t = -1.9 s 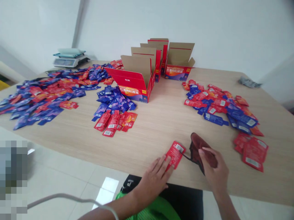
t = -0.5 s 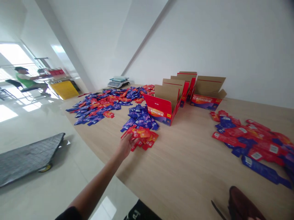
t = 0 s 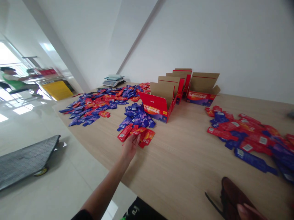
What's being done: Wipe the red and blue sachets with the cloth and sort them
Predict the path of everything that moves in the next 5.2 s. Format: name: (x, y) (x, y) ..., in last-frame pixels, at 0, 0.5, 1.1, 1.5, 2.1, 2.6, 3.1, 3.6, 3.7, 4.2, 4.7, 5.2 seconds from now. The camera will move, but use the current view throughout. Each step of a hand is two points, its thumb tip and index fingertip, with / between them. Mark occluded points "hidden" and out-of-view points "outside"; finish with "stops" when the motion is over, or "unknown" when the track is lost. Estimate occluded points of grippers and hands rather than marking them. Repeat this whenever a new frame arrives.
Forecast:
dark brown cloth: hidden hidden outside outside outside outside (239, 209) (203, 180) (215, 178) (199, 183) (178, 184) (214, 178)
red sachet: outside outside outside outside (265, 210) (196, 194) (196, 196) (193, 197) (195, 197) (191, 196) (199, 195) (194, 196)
left hand: (135, 135)/(135, 134) (135, 144)/(132, 140) (243, 193)/(239, 193) outside outside (182, 212)/(192, 208) outside outside/(190, 219) outside/(190, 218) outside/(190, 217) outside/(187, 219) outside/(191, 218)

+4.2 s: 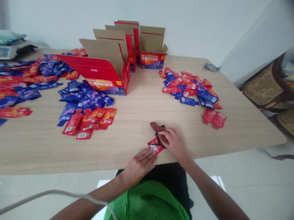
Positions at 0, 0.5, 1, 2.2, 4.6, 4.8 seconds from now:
dark brown cloth: (160, 134) (145, 144) (168, 125) (179, 127) hidden (190, 136)
red sachet: (156, 145) (161, 141) (158, 145) (159, 144) (69, 123) (72, 121)
left hand: (155, 165)/(158, 158) (154, 164)/(156, 161) (154, 164)/(158, 158) (157, 168)/(158, 158) (88, 121)/(89, 116) (122, 124)/(125, 120)
right hand: (161, 137)/(159, 135) (149, 145)/(147, 142) (166, 131)/(167, 126) (179, 130)/(179, 127) unknown

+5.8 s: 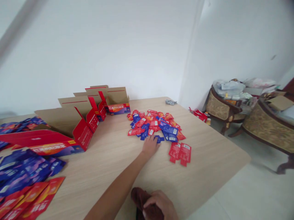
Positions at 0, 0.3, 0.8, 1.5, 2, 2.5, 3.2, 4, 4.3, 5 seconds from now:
dark brown cloth: (145, 205) (146, 207) (147, 214) (147, 214) (116, 197) (105, 188) (101, 189) (107, 175) outside (129, 173)
blue sachet: (156, 139) (156, 140) (127, 162) outside outside outside outside outside outside outside
left hand: (160, 144)/(159, 138) (159, 143)/(157, 139) (127, 155)/(131, 157) outside outside outside outside outside outside outside
right hand: (147, 213)/(145, 208) (148, 213)/(146, 208) (147, 211)/(147, 209) (147, 211)/(151, 206) (115, 203)/(120, 193) (106, 192)/(104, 190) (105, 192)/(102, 190) (106, 182)/(103, 179) outside (127, 175)/(131, 169)

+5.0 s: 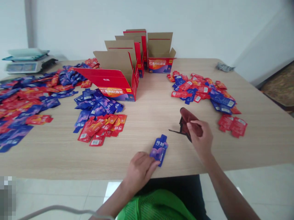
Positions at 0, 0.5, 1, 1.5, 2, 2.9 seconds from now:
dark brown cloth: (189, 124) (198, 144) (198, 144) (199, 136) (169, 132) (179, 124)
blue sachet: (159, 150) (160, 151) (170, 144) (169, 147) stops
left hand: (158, 163)/(158, 160) (165, 142)/(160, 136) (167, 157)/(171, 156) (170, 185)/(171, 171) (167, 178)/(171, 171) (167, 178)/(172, 171)
right hand: (189, 125)/(191, 122) (199, 146)/(201, 143) (200, 146)/(202, 143) (199, 140)/(202, 137) (171, 136)/(170, 133) (177, 129)/(177, 125)

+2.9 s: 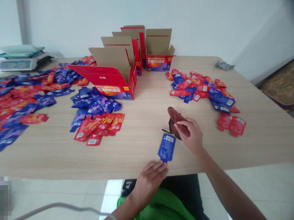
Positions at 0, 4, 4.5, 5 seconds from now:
dark brown cloth: (177, 123) (191, 151) (193, 151) (195, 151)
red sachet: (180, 93) (180, 93) (179, 90) (187, 85)
left hand: (165, 177)/(170, 171) (195, 114)/(193, 110) (185, 96)/(184, 90) (181, 92)/(179, 91)
right hand: (175, 128)/(175, 124) (192, 150)/(192, 147) unknown

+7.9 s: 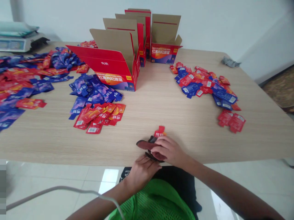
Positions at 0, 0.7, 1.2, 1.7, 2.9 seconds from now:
dark brown cloth: (152, 150) (189, 122) (200, 140) (199, 139) (156, 145)
red sachet: (158, 139) (162, 145) (160, 144) (171, 139) (169, 136)
left hand: (161, 167)/(162, 162) (163, 142)/(161, 138) (167, 132)/(164, 132) (162, 163)/(166, 155) (163, 166)/(166, 160)
right hand: (156, 151)/(152, 150) (190, 123)/(192, 120) (202, 142)/(203, 139) (202, 141)/(203, 138) (162, 145)/(160, 142)

